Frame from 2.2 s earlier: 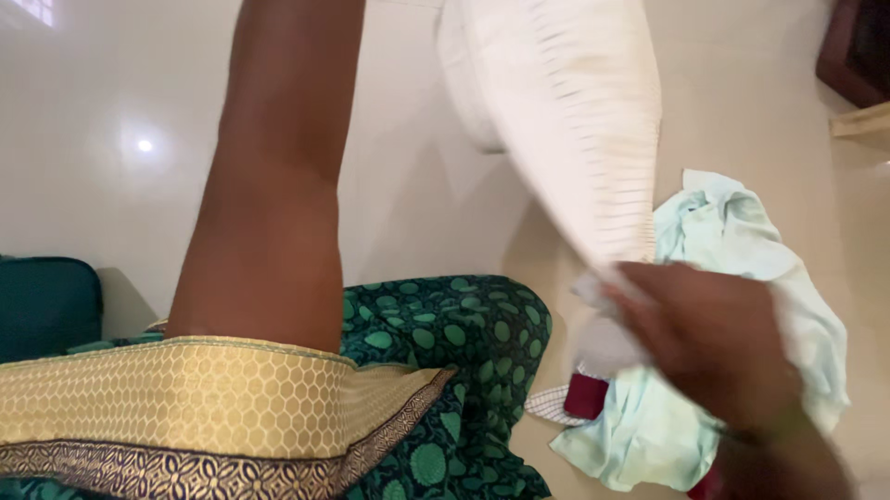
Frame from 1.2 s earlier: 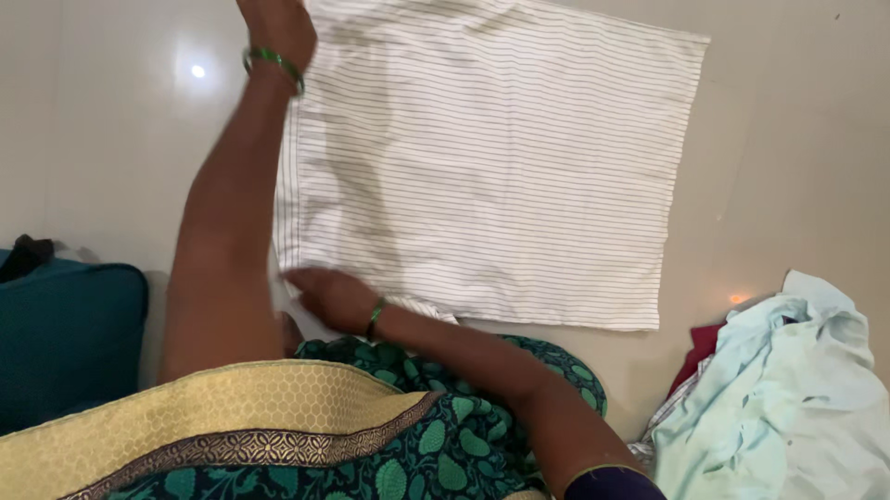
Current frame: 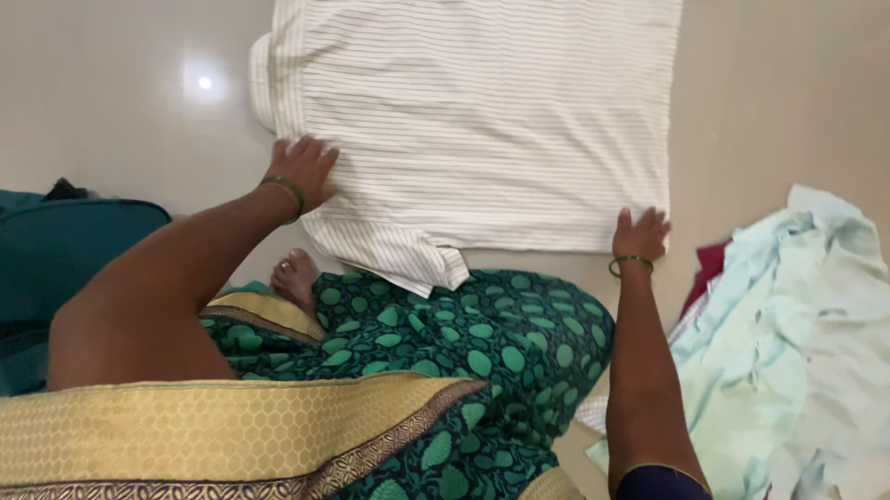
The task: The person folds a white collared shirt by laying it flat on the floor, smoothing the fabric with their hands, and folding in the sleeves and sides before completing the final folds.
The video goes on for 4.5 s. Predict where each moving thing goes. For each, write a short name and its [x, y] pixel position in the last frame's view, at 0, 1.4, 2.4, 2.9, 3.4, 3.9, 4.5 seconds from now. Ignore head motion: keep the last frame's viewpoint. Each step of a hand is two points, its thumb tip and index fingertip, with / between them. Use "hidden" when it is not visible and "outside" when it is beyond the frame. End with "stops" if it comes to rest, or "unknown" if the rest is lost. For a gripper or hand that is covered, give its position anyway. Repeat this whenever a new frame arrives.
white striped collared shirt: [466, 111] [479, 85] [466, 84] [472, 86] [470, 107] [451, 106] [452, 124]
left hand: [336, 196]/[340, 145] outside outside outside [359, 66]/[332, 26] [371, 147]/[342, 116] [393, 186]/[347, 126]
right hand: [611, 207]/[645, 195] outside outside [525, 17]/outside [617, 121]/[652, 105] [483, 154]/[504, 118] [505, 209]/[540, 154]

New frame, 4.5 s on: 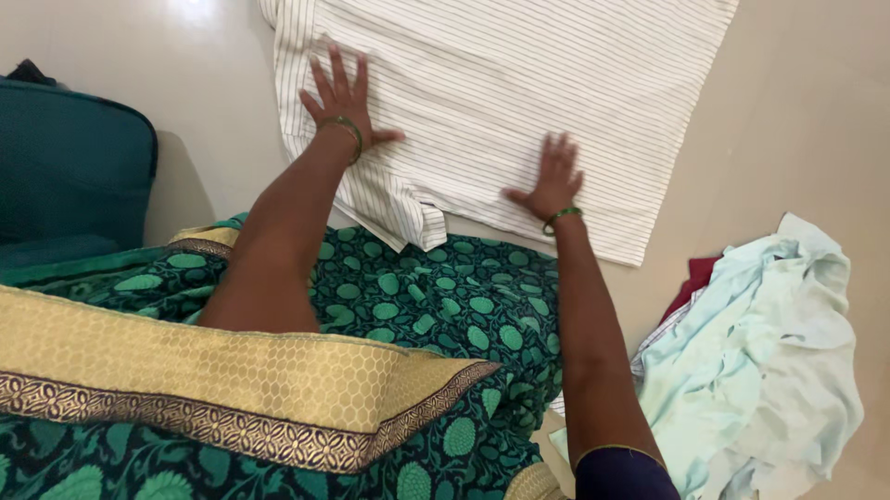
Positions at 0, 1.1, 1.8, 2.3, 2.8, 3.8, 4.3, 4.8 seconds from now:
white striped collared shirt: [480, 83] [501, 74] [501, 74] [506, 69] [500, 70] [503, 61] stops
left hand: [402, 141]/[362, 59] [383, 179]/[373, 74] [442, 148]/[430, 98] [363, 96]/[326, 49] [357, 73]/[328, 20] [358, 33]/outside [355, 39]/outside [350, 39]/outside
right hand: [512, 189]/[563, 138] [537, 232]/[599, 176] [561, 237]/[633, 193] [563, 237]/[636, 199] [564, 239]/[637, 199] [564, 241]/[635, 203] [568, 236]/[638, 197] [569, 234]/[640, 194]

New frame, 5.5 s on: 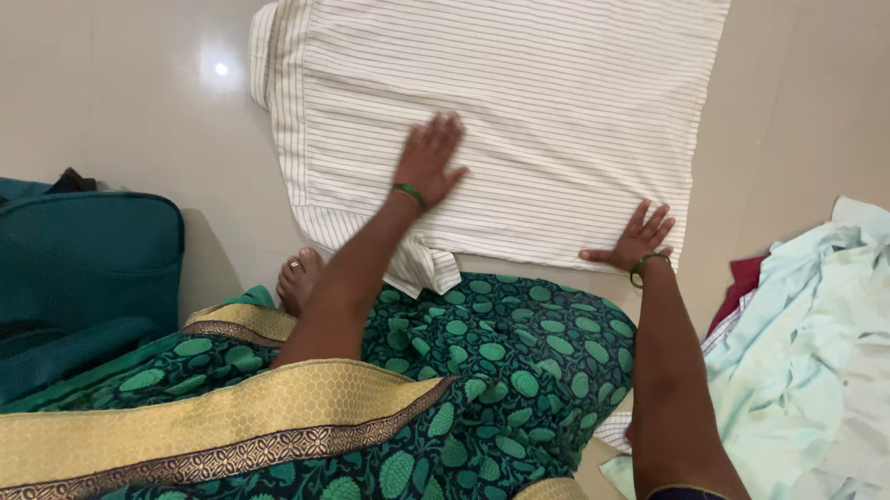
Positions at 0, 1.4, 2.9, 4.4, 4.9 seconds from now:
left hand: [466, 165]/[458, 122] [480, 265]/[500, 237] [488, 255]/[502, 231] [394, 99]/[382, 59] [382, 89]/[362, 46]
right hand: [580, 256]/[648, 203] [582, 211]/[641, 175] [616, 158]/[658, 143] [478, 122]/[502, 81] [496, 107]/[519, 62]

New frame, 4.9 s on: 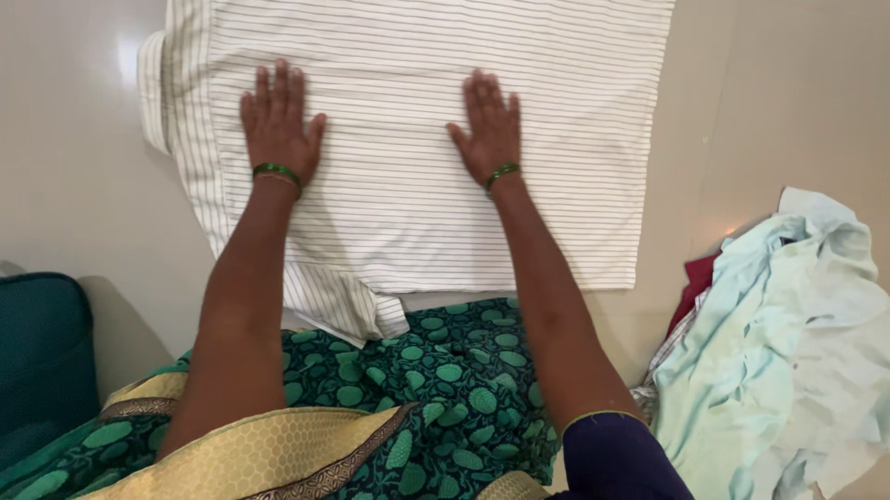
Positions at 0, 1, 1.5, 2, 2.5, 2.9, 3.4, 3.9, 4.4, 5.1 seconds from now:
white striped collared shirt: [410, 125] [428, 116] [445, 118] [447, 125] [447, 115] [429, 122] [416, 121] [409, 123] [403, 115] [403, 110]
left hand: [323, 114]/[297, 69] [307, 104]/[268, 62] [330, 88]/[293, 38] [328, 52]/[291, 5] [291, 1]/outside outside outside outside outside outside
right hand: [446, 127]/[466, 81] [600, 105]/[640, 87] [619, 113]/[665, 107] [618, 122]/[665, 114] [623, 122]/[668, 115] [565, 87]/[612, 66] [504, 75]/[535, 18] [570, 48]/[619, 19] [486, 5]/outside outside

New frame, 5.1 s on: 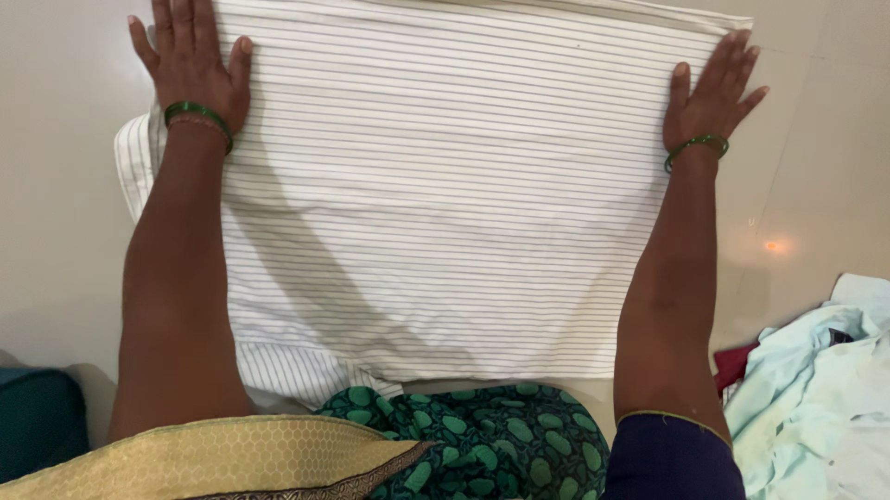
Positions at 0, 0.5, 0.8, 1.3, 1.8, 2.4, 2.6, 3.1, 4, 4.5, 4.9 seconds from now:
white striped collared shirt: [417, 181] [416, 171] [409, 170] [418, 175] [406, 178] [429, 180] [431, 180] [433, 179] [419, 205] [442, 205] [438, 205]
left hand: [247, 37]/outside [377, 133]/[355, 84] [298, 131]/[266, 86] [271, 141]/[233, 96] [354, 201]/[332, 157] [304, 203]/[270, 162] [305, 203]/[271, 162] [319, 215]/[287, 172] [338, 250]/[311, 210] [349, 276]/[330, 236] [305, 268]/[279, 229]
right hand: [680, 64]/[730, 36] [440, 161]/[467, 110] [527, 148]/[562, 110] [626, 165]/[669, 145] [440, 232]/[461, 183] [605, 232]/[647, 210] [621, 232]/[664, 218] [620, 228]/[665, 215] [436, 261]/[465, 213] [523, 294]/[548, 249] [615, 291]/[659, 273]

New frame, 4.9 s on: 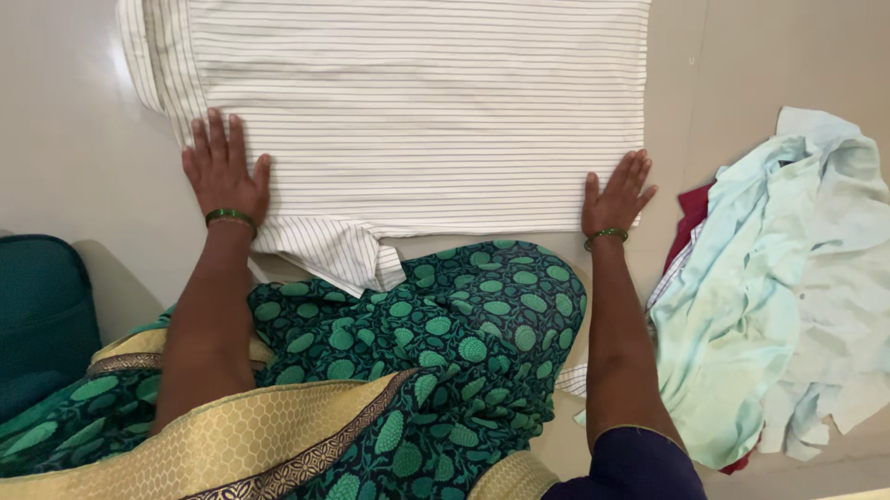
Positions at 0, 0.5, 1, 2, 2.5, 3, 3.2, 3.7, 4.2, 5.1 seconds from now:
white striped collared shirt: [403, 83] [403, 60] [407, 66] [420, 118] [404, 128] [416, 128] [410, 127] [400, 102] [418, 50] [411, 63]
left hand: [270, 157]/[236, 116] [325, 110]/[303, 67] [323, 105]/[303, 63] [335, 292]/[358, 252] [344, 275]/[342, 269] [327, 273]/[329, 268] [320, 273]/[318, 268] [281, 171]/[284, 168] [238, 13]/outside [185, 158]/[183, 104]
right hand: [589, 173]/[633, 151] [460, 128]/[485, 75] [514, 100]/[548, 57] [591, 234]/[584, 219] [586, 231]/[583, 228] [595, 222]/[592, 217] [587, 223]/[586, 218] [607, 179]/[607, 175] [624, 90]/[635, 74] [634, 159]/[640, 157]

